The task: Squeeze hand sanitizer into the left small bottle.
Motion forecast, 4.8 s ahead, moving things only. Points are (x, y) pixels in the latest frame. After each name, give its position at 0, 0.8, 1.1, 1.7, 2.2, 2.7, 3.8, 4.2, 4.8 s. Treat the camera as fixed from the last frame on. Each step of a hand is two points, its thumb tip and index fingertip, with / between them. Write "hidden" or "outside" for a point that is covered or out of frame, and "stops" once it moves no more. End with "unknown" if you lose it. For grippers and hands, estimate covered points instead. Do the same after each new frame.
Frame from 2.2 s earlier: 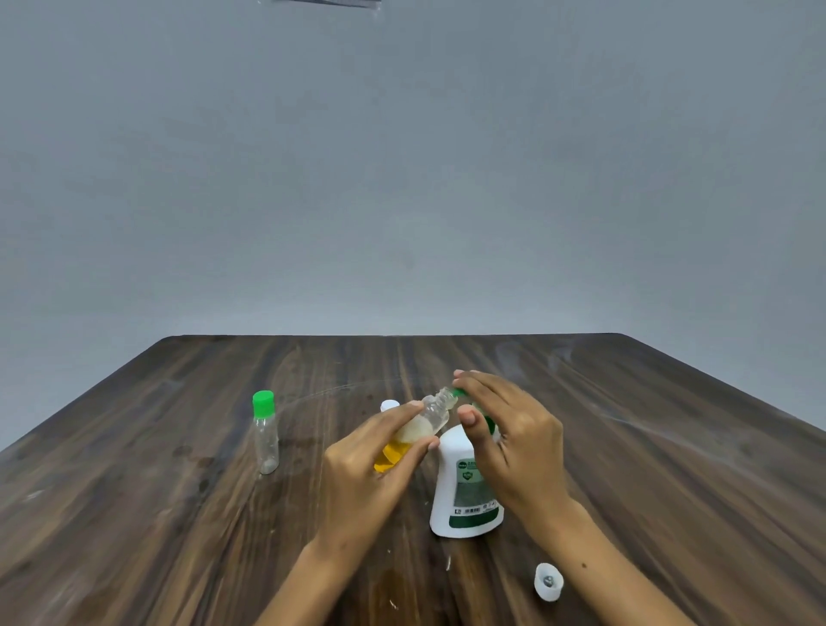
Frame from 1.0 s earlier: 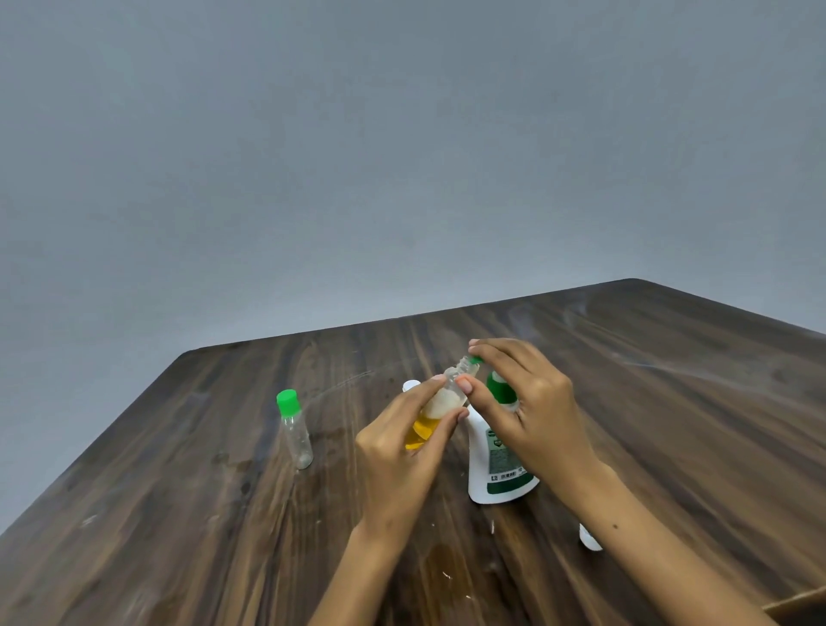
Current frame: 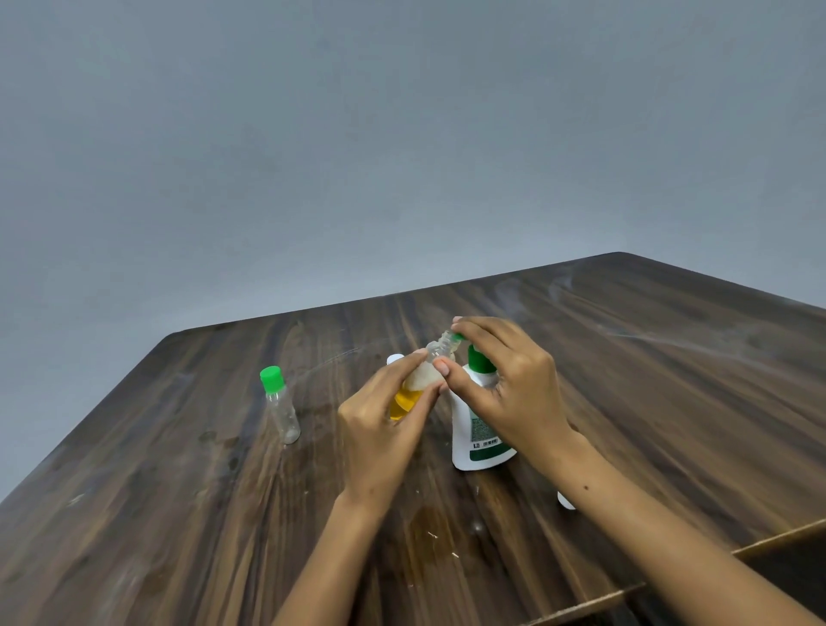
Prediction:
right hand: (442, 351)/(456, 326) (468, 335)/(455, 323) (465, 341)/(454, 327) (458, 334)/(455, 318) (451, 355)/(453, 327) (452, 344)/(454, 318) (454, 336)/(454, 318) (461, 343)/(456, 323) (454, 334)/(453, 322)

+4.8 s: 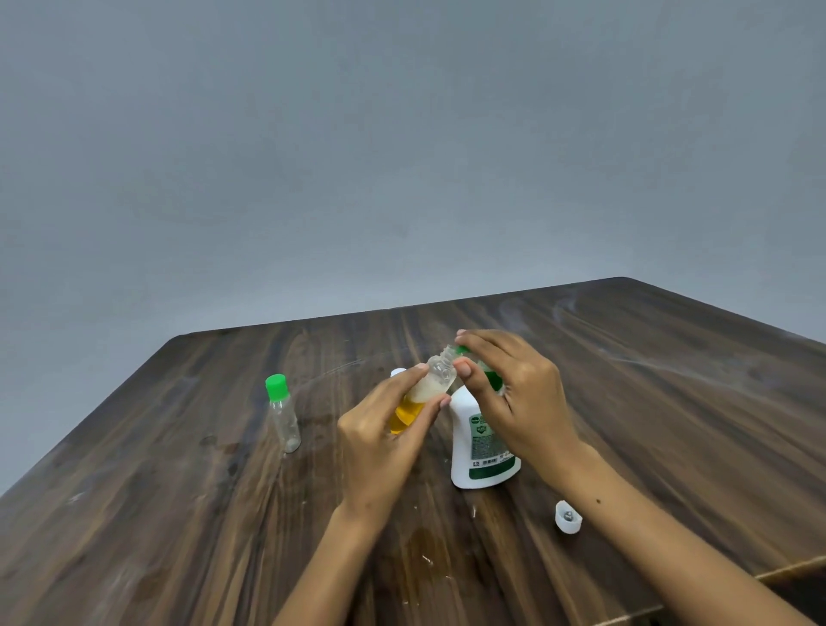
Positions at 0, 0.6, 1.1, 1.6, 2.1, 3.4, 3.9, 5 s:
right hand: (460, 353)/(458, 340) (478, 352)/(454, 331) (491, 347)/(467, 330) (489, 347)/(465, 333) (481, 358)/(463, 338) (477, 344)/(458, 334) (473, 354)/(457, 343) (464, 358)/(457, 343)

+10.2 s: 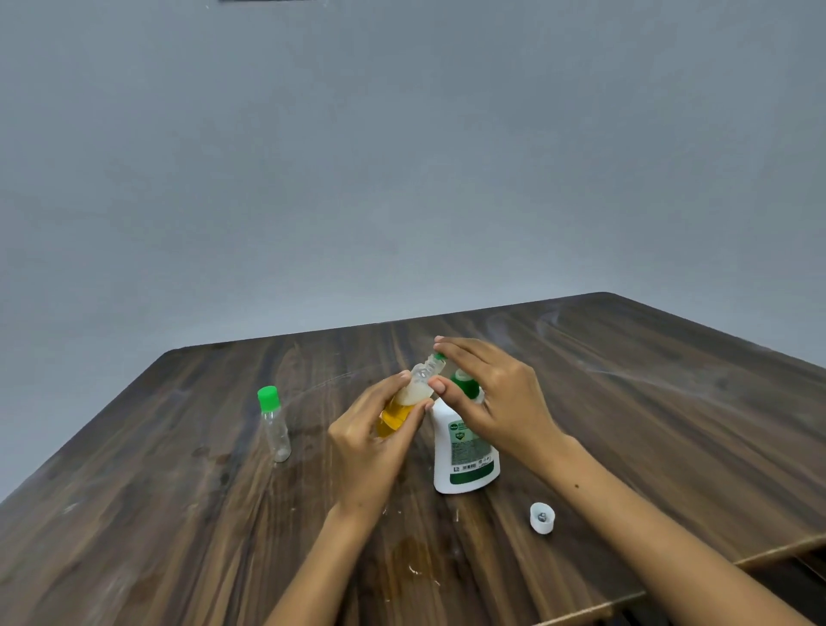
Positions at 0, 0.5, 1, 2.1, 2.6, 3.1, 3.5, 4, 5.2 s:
right hand: (433, 373)/(435, 344) (476, 350)/(446, 335) (481, 350)/(445, 341) (459, 353)/(445, 341) (452, 358)/(438, 349) (462, 356)/(440, 348) (460, 356)/(439, 345) (449, 366)/(438, 350) (447, 364)/(437, 352)

